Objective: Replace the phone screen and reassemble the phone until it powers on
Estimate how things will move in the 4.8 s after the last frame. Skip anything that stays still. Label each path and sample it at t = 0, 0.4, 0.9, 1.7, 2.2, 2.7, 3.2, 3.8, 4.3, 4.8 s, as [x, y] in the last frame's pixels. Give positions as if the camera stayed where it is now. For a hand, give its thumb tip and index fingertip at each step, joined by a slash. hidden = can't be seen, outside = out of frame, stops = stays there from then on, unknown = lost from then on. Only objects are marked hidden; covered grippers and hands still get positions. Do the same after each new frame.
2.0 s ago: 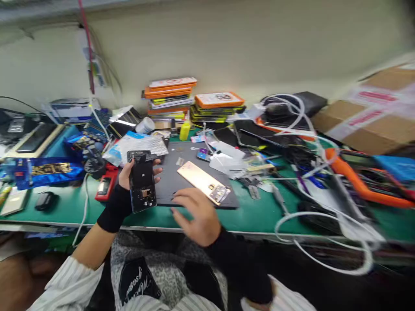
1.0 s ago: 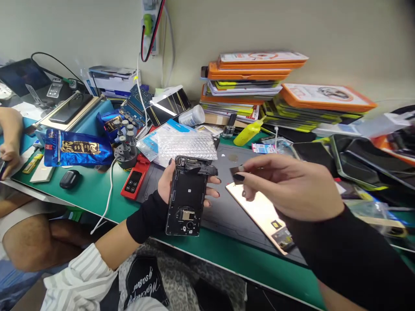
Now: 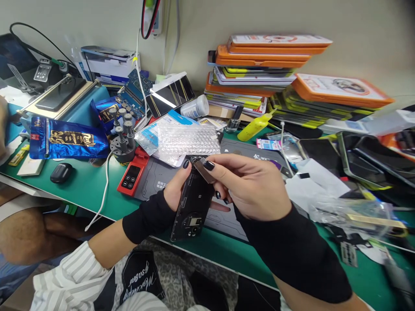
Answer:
black phone chassis: [193, 200] [193, 201] [200, 206] [205, 213] [208, 214] [211, 216] [212, 216] [217, 226] [234, 293] outside
small flat metal pry blade: [205, 171] [209, 166] [220, 179] [211, 191] [229, 190] [236, 203] [232, 205] [266, 230] outside outside
left hand: [191, 159]/[224, 183] [189, 154]/[213, 180] [209, 174]/[210, 169] [225, 193]/[213, 174] [233, 203]/[220, 176] [236, 207]/[221, 176] [235, 205]/[221, 177] [219, 206]/[217, 184] unknown
right hand: [204, 163]/[201, 165] [207, 159]/[211, 162] [229, 174]/[222, 172] [218, 190]/[224, 193] [237, 195]/[235, 199] [246, 204]/[240, 206] [257, 206]/[253, 212] [284, 231]/[281, 231] outside unknown

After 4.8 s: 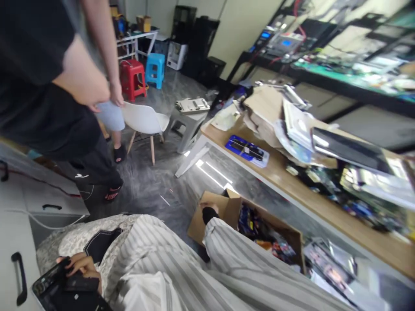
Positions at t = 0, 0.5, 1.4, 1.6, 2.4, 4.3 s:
small flat metal pry blade: [108, 254] [148, 207] outside outside outside outside

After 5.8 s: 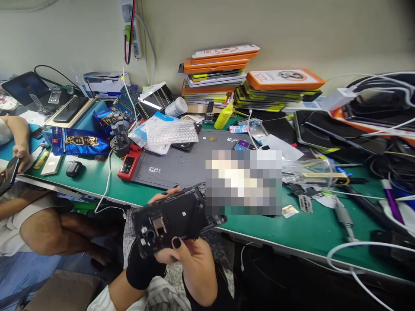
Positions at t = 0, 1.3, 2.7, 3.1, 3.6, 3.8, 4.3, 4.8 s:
black phone chassis: [178, 220] [159, 206] [163, 205] [166, 211] [173, 218] [175, 218] [192, 217] [191, 221]
left hand: [160, 242]/[163, 192] [123, 185]/[165, 180] [125, 191]/[169, 184] [119, 201]/[172, 186] [121, 211]/[180, 194] [127, 202]/[174, 186] [179, 199]/[173, 192] [144, 188]/[159, 203]
right hand: [173, 240]/[165, 233] [207, 218]/[210, 217] [182, 243]/[198, 210] [182, 249]/[198, 213] [189, 258]/[204, 225] [189, 257]/[209, 221] [218, 228]/[185, 226] [218, 230]/[186, 227]

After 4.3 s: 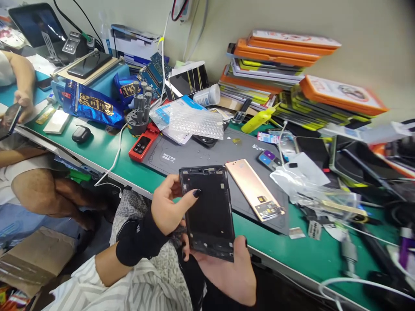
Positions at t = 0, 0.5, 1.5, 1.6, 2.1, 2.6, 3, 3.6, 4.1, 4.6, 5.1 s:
black phone chassis: [207, 213] [205, 216] [203, 224] [204, 226] [200, 225] [197, 227] [194, 228] [202, 216] [191, 210] [212, 226] [209, 228]
left hand: [200, 192]/[190, 182] [161, 170]/[172, 190] [204, 182]/[208, 188] [204, 183]/[208, 189] [191, 176]/[196, 181] [198, 185]/[202, 186] [190, 184]/[196, 187] [114, 179]/[113, 184] [114, 216]/[111, 226] [212, 192]/[210, 201] [200, 193]/[198, 208]
right hand: [234, 231]/[195, 219] [236, 233]/[198, 221] [213, 251]/[199, 232] [219, 253]/[201, 227] [223, 250]/[192, 229] [223, 250]/[188, 234] [221, 248]/[186, 236] [229, 233]/[198, 218] [220, 227]/[191, 211] [211, 261]/[197, 224] [200, 265]/[210, 226]

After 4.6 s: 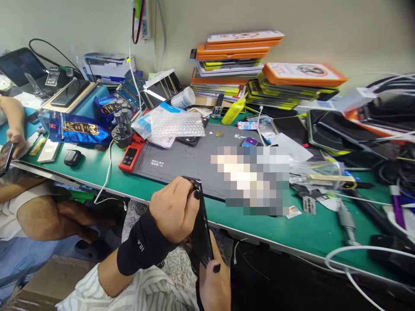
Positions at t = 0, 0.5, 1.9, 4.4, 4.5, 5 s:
black phone chassis: [202, 225] [194, 226] [195, 221] [183, 174] [183, 174] [190, 172]
black electric rotary tool with thin metal rod: hidden hidden hidden [233, 286] [213, 280] [216, 264]
left hand: [193, 192]/[194, 201] [182, 196]/[182, 210] [131, 214]/[121, 223] [144, 183]/[146, 168] [160, 186]/[165, 161] [168, 181]/[175, 158]
right hand: [209, 259]/[195, 225] [197, 264]/[200, 224] [229, 239]/[189, 231] [237, 271]/[229, 259] [215, 266]/[209, 254] [215, 247]/[211, 243]

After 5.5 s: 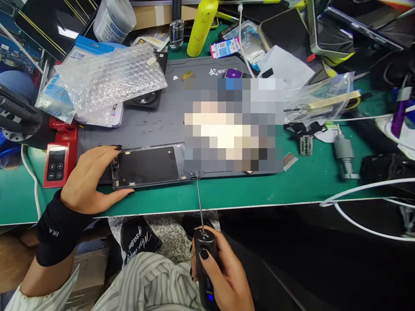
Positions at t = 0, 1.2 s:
right hand: [202, 244]/[198, 233] [196, 250]/[195, 226]

